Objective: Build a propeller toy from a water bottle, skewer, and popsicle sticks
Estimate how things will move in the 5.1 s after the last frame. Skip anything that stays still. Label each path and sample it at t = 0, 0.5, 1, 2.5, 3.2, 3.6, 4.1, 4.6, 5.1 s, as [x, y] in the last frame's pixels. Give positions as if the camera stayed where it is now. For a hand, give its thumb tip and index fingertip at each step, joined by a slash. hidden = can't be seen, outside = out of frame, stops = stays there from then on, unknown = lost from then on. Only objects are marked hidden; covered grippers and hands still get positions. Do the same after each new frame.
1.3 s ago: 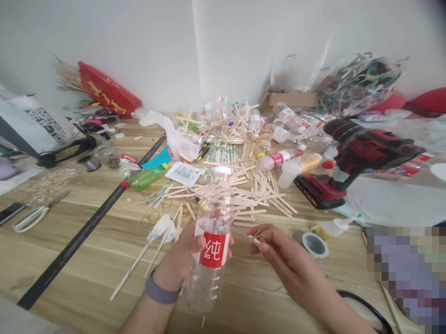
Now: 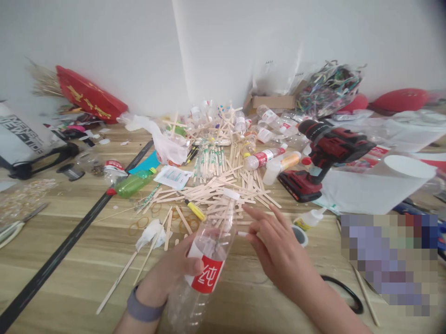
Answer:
clear water bottle toy with red label, skewer and propeller: [205, 264] [205, 263] [205, 265] [173, 254] [185, 258] [186, 258] [185, 260] [171, 251] [181, 252]
white plastic pull ring on a string: [243, 234] [244, 234] [245, 238] hidden [275, 267] [260, 270] [237, 260] [292, 254] [272, 252]
left hand: [202, 266]/[223, 234] [201, 262]/[220, 231] [203, 267]/[223, 236] [163, 241]/[194, 226] [174, 247]/[201, 237] [175, 247]/[202, 232] [175, 247]/[203, 233] [162, 239]/[189, 227] [174, 243]/[200, 227]

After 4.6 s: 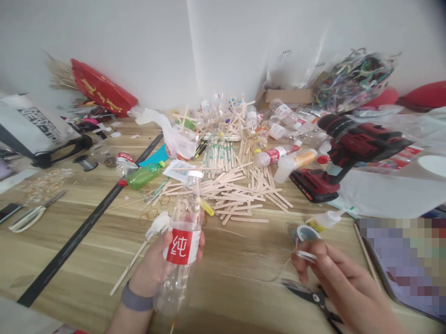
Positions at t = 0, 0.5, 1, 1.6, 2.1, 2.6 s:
clear water bottle toy with red label, skewer and propeller: [182, 244] [192, 245] [209, 268] [174, 245] [161, 239] [179, 228]
white plastic pull ring on a string: [307, 255] [284, 251] [259, 235] [346, 256] hidden hidden
left hand: [173, 231]/[199, 221] [185, 236]/[210, 222] [209, 263]/[223, 235] [161, 235]/[192, 216] [136, 230]/[177, 210] [164, 224]/[189, 203]
right hand: [313, 254]/[310, 274] [291, 251]/[293, 273] [260, 238]/[257, 241] [349, 264]/[343, 258] unknown

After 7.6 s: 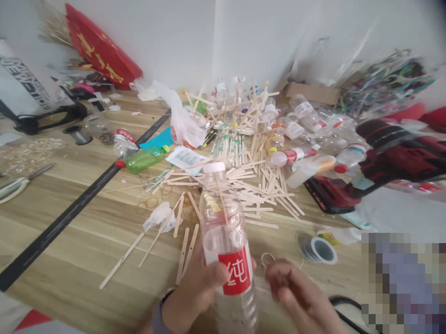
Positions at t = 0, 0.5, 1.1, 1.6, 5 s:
clear water bottle toy with red label, skewer and propeller: [229, 255] [239, 272] [233, 268] [231, 273] [222, 259]
white plastic pull ring on a string: [268, 263] [274, 264] [280, 265] hidden hidden
left hand: [224, 269]/[239, 227] [244, 300]/[248, 233] [232, 283]/[241, 228] [220, 254]/[246, 234] [193, 236]/[228, 212]

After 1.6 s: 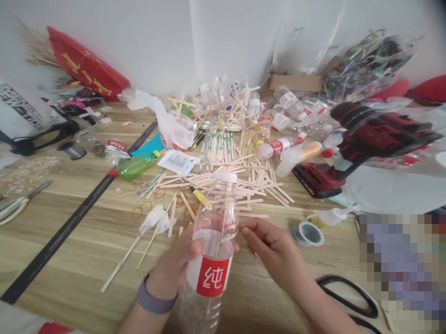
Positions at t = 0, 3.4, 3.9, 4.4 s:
clear water bottle toy with red label, skewer and propeller: [210, 260] [200, 248] [201, 251] [203, 240]
left hand: [197, 243]/[227, 224] [172, 230]/[207, 205] [172, 235]/[209, 204] [183, 211]/[219, 210]

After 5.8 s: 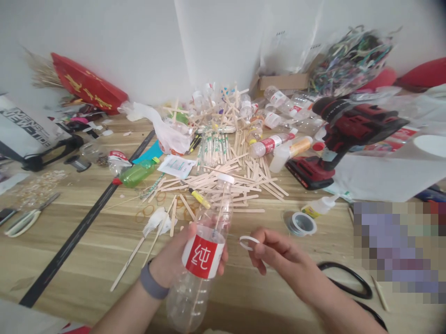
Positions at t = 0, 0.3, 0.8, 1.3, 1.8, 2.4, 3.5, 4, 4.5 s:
clear water bottle toy with red label, skewer and propeller: [203, 254] [203, 256] [201, 259] [189, 259] [176, 258] [201, 270] [185, 264] [182, 265] [177, 259]
white plastic pull ring on a string: [249, 243] [245, 247] [251, 253] [250, 248] [308, 251] [249, 235] [289, 259] [303, 261] [318, 263]
left hand: [193, 223]/[225, 229] [197, 226]/[224, 229] [196, 230]/[217, 231] [187, 229]/[212, 229] [167, 227]/[199, 228] [203, 244]/[220, 239] [183, 235]/[206, 233] [190, 235]/[200, 227] [176, 229]/[199, 227]
right hand: [254, 244]/[259, 262] [249, 247]/[255, 267] [254, 255]/[260, 272] [256, 239]/[253, 247] [312, 252]/[300, 251] [253, 227]/[253, 234] [298, 260]/[288, 260] unknown

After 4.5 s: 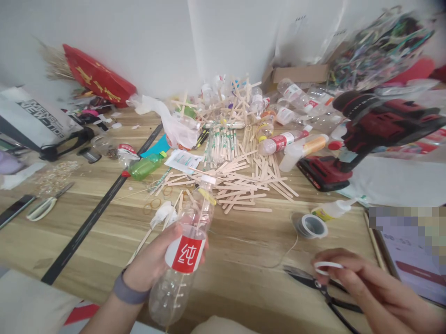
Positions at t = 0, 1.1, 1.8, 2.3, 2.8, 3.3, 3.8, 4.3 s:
clear water bottle toy with red label, skewer and propeller: [184, 253] [198, 260] [173, 258] [195, 260] [211, 266] [213, 265] [204, 267] [184, 255]
white plastic pull ring on a string: [329, 268] [283, 236] [290, 234] [295, 233] [251, 241] [255, 249] [267, 252] [268, 239]
left hand: [183, 224]/[205, 223] [211, 246]/[215, 228] [177, 230]/[193, 224] [199, 235]/[214, 225] [216, 242]/[233, 235] [221, 247]/[223, 219] [219, 261]/[219, 225] [179, 231]/[213, 220]
right hand: [337, 268]/[323, 276] [279, 237]/[275, 246] unknown

